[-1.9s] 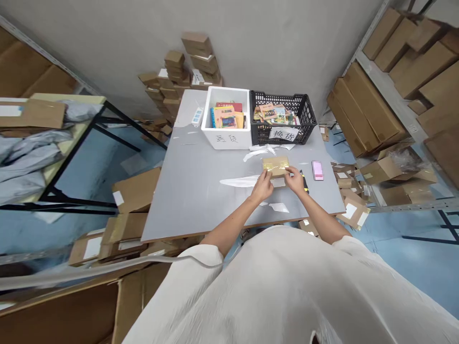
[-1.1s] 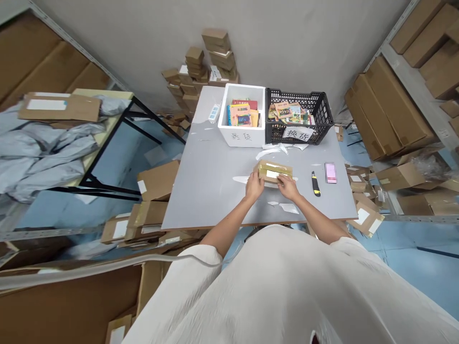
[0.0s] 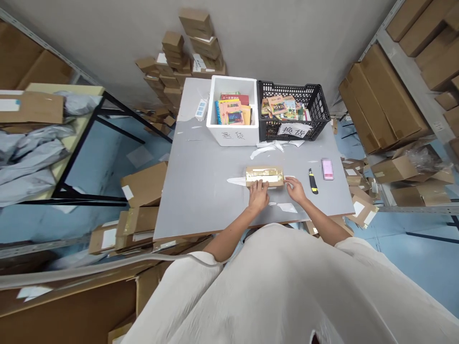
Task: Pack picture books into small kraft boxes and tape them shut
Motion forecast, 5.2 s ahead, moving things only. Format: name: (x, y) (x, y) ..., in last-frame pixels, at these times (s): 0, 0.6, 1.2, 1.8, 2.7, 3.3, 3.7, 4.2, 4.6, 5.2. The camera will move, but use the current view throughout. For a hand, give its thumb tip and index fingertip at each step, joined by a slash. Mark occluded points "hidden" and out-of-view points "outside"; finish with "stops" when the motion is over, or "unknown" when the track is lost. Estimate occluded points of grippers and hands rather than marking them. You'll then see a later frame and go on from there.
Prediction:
black and yellow utility knife: (313, 182) (310, 177) (310, 177) (308, 177) (263, 175) (260, 175) (260, 174) (281, 172) (294, 173) (299, 177)
left hand: (265, 195)/(267, 182) (265, 197)/(265, 182) (264, 197)/(264, 181) (263, 194)/(266, 182) (256, 194)/(258, 181) (256, 194)/(258, 182) (255, 194)/(258, 181) (256, 192)/(258, 180) (255, 193)/(257, 180) (273, 184)/(275, 176)
right hand: (287, 185)/(282, 182) (307, 186)/(308, 182) (307, 185)/(308, 181) (306, 176)/(308, 175) (263, 177)/(262, 175) (263, 177)/(262, 175) (264, 177)/(263, 175) (285, 174)/(285, 175) (298, 175)/(298, 177) (302, 180)/(301, 182)

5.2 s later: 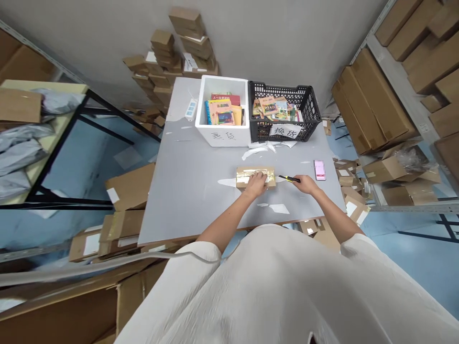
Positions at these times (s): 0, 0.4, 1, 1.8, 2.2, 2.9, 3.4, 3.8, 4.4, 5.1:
black and yellow utility knife: (290, 179) (289, 176) (281, 173) (285, 177) (281, 174) (289, 183) (286, 185) stops
right hand: (294, 182)/(293, 183) (290, 179)/(288, 178) (284, 173)/(282, 175) (287, 180)/(287, 181) (285, 175)/(282, 176) (284, 185)/(289, 186) (281, 185)/(286, 187) (283, 186)/(287, 189) (279, 185)/(284, 188) (279, 186)/(283, 188)

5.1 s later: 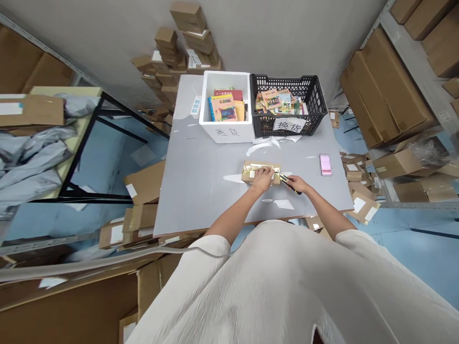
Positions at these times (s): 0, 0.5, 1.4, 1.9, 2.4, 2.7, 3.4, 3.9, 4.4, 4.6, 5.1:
black and yellow utility knife: (288, 183) (291, 178) (290, 180) (289, 178) (300, 171) (289, 170) (277, 169) (283, 172) (283, 176) (283, 177) (290, 175)
left hand: (269, 183)/(273, 173) (271, 184)/(274, 168) (267, 176)/(273, 165) (268, 176)/(273, 164) (268, 177)/(273, 164) (268, 178)/(270, 167) (259, 184)/(262, 181) (273, 180)/(268, 169) (263, 189)/(276, 175) (266, 185)/(271, 175) (263, 186)/(271, 176)
right hand: (283, 181)/(287, 184) (288, 178)/(291, 180) (291, 183)/(288, 177) (289, 182)/(287, 176) (299, 175)/(299, 169) (289, 174)/(289, 170) (276, 173)/(276, 171) (282, 176)/(284, 176) unknown

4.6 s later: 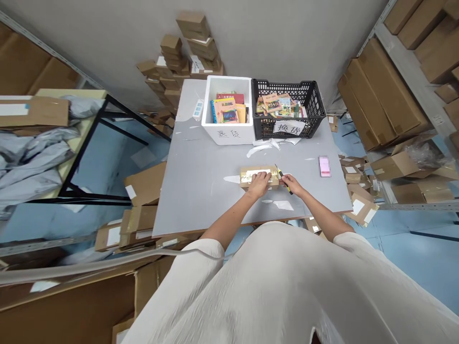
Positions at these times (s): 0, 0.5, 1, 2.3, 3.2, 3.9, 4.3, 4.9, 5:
black and yellow utility knife: (283, 178) (289, 176) (285, 174) (294, 184) (286, 180) (286, 180) (291, 178) stops
left hand: (266, 186)/(271, 176) (263, 187)/(271, 177) (264, 187)/(272, 177) (267, 186)/(271, 173) (266, 177)/(270, 167) (265, 178)/(269, 168) (265, 179)/(269, 169) (266, 185)/(263, 172) (262, 188)/(259, 174)
right hand: (279, 175)/(282, 179) (290, 177)/(290, 179) (288, 175)/(286, 175) (289, 183)/(293, 185) (288, 184)/(285, 178) (287, 183)/(284, 177) (292, 181)/(289, 175) (292, 180)/(292, 175) (289, 180)/(289, 175)

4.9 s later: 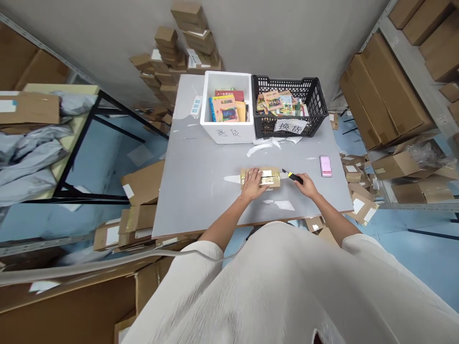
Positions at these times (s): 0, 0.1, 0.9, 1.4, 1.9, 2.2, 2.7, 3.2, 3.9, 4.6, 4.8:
small taped kraft box: (260, 178) (261, 178) (267, 185) (265, 173) (266, 178) (266, 178) (265, 177) stops
black and yellow utility knife: (293, 176) (291, 176) (286, 171) (285, 174) (287, 169) (286, 169) (277, 169) (266, 175) stops
left hand: (267, 185)/(264, 172) (263, 188)/(260, 174) (254, 182)/(250, 173) (254, 187)/(250, 174) (251, 181)/(246, 173) (250, 180)/(247, 171) (251, 181)/(249, 175) (252, 188)/(257, 182) stops
right hand: (294, 180)/(293, 175) (290, 180)/(290, 175) (283, 175)/(285, 172) (283, 177)/(285, 176) (285, 173)/(286, 172) (285, 171)/(286, 170) (279, 170)/(278, 173) (267, 178)/(264, 175) (265, 177)/(262, 174) (266, 175)/(265, 175) (269, 175)/(267, 175)

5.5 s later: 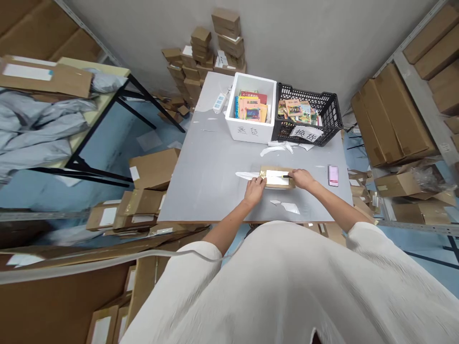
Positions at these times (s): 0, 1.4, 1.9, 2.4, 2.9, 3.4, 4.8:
black and yellow utility knife: (288, 176) (308, 181) (302, 178) (299, 178) (305, 186) (303, 182) (311, 176)
left hand: (260, 188)/(268, 179) (281, 186)/(284, 178) (280, 188)/(284, 179) (280, 188)/(285, 179) (282, 188)/(285, 178) (280, 180)/(286, 168) (283, 179)/(284, 168)
right hand: (293, 178)/(290, 178) (311, 184)/(308, 183) (306, 180)/(302, 180) (302, 180)/(300, 182) (306, 187)/(306, 191) (307, 185)/(302, 183) (312, 180)/(311, 173)

